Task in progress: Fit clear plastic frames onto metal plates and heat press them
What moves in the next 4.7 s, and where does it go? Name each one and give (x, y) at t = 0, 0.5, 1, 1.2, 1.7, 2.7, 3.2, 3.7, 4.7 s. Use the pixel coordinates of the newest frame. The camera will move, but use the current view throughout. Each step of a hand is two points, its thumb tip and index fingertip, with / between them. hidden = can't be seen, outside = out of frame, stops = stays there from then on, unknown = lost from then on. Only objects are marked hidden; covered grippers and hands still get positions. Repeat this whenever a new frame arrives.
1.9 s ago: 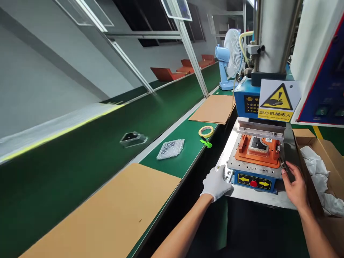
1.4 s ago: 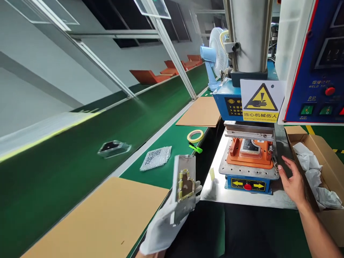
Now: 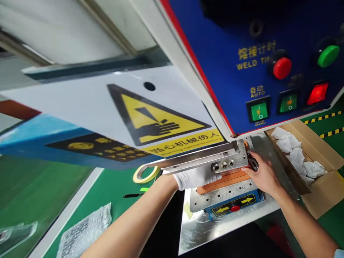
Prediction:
metal mold plate with screws: hidden (236, 155) (236, 155) (237, 151) (231, 155) (227, 150) stops
right hand: (245, 167)/(247, 152) (243, 168)/(246, 151) (245, 167)/(246, 151) (249, 170)/(246, 153) (196, 181)/(192, 171) (193, 179)/(193, 172) (195, 179)/(192, 171) (193, 179)/(192, 171) (261, 194)/(264, 177)

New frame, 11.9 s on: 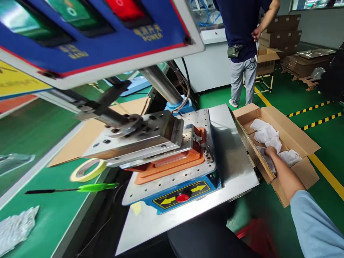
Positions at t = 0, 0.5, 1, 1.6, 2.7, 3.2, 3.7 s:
white protective bag: (267, 156) (261, 133) (244, 212) outside outside outside outside
right hand: (264, 148)/(266, 146) (266, 128)/(267, 129) (253, 196)/(253, 178) outside outside outside outside

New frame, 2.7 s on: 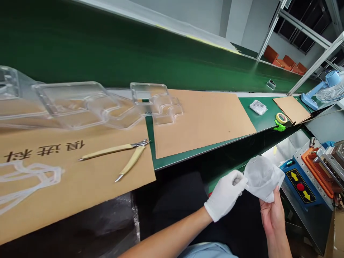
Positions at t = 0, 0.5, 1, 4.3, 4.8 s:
white protective bag: (263, 178) (257, 185) (251, 187) hidden hidden
clear plastic shell: hidden hidden (231, 203) (224, 119) (224, 119)
thin white plastic frame: (30, 179) (30, 179) (30, 179) (30, 179) outside
right hand: (277, 185)/(275, 177) (273, 187)/(272, 178) (275, 179)/(268, 183) unknown

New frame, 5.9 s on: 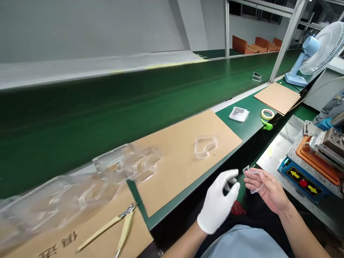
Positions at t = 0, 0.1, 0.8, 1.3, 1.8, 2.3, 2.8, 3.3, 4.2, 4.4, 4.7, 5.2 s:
clear plastic shell: (205, 146) (205, 146) (205, 146) (205, 146) (207, 141) (189, 147) stops
thin white plastic frame: (254, 180) (256, 183) (226, 173) (219, 164) (219, 153) (211, 155) (194, 155) (189, 150) (190, 150) (190, 149) (191, 149) (193, 150)
left hand: (238, 183)/(239, 171) (242, 178)/(243, 164) (220, 169)/(222, 171) (212, 180)/(213, 171) (212, 150)/(208, 142) (212, 156)/(215, 144) (187, 153)/(193, 156) (183, 146)/(187, 147) (184, 146)/(188, 146) (185, 146)/(189, 147) stops
right hand: (260, 171)/(250, 169) (262, 174)/(251, 173) (238, 167)/(237, 168) (227, 163)/(220, 162) (230, 153)/(219, 152) (226, 148)/(219, 147) (201, 146)/(205, 148) (194, 137)/(199, 138) (194, 137)/(200, 138) (193, 137)/(198, 138) (195, 137)/(200, 137) (199, 138)/(203, 137)

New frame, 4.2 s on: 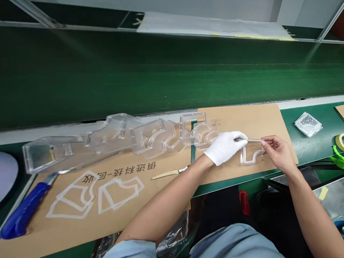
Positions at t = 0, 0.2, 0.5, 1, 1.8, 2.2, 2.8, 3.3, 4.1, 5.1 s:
clear plastic shell: (250, 153) (250, 153) (250, 153) (250, 153) (250, 153) (250, 153) (250, 153) (250, 153) (250, 153) (256, 148)
left hand: (245, 141)/(247, 143) (246, 141)/(248, 143) (246, 142)/(248, 143) (247, 142)/(247, 143) (255, 158)/(253, 159) (254, 158)/(250, 161) (255, 158)/(251, 161) (254, 152)/(252, 160) (255, 152)/(253, 159) (255, 154)/(256, 158)
right hand: (261, 141)/(261, 141) (261, 141)/(261, 140) (261, 141)/(262, 139) (262, 141)/(263, 139) (258, 154)/(255, 153) (259, 154)/(257, 157) (260, 154)/(259, 157) (260, 153)/(259, 156) (268, 157)/(267, 160) (277, 193)/(270, 192)

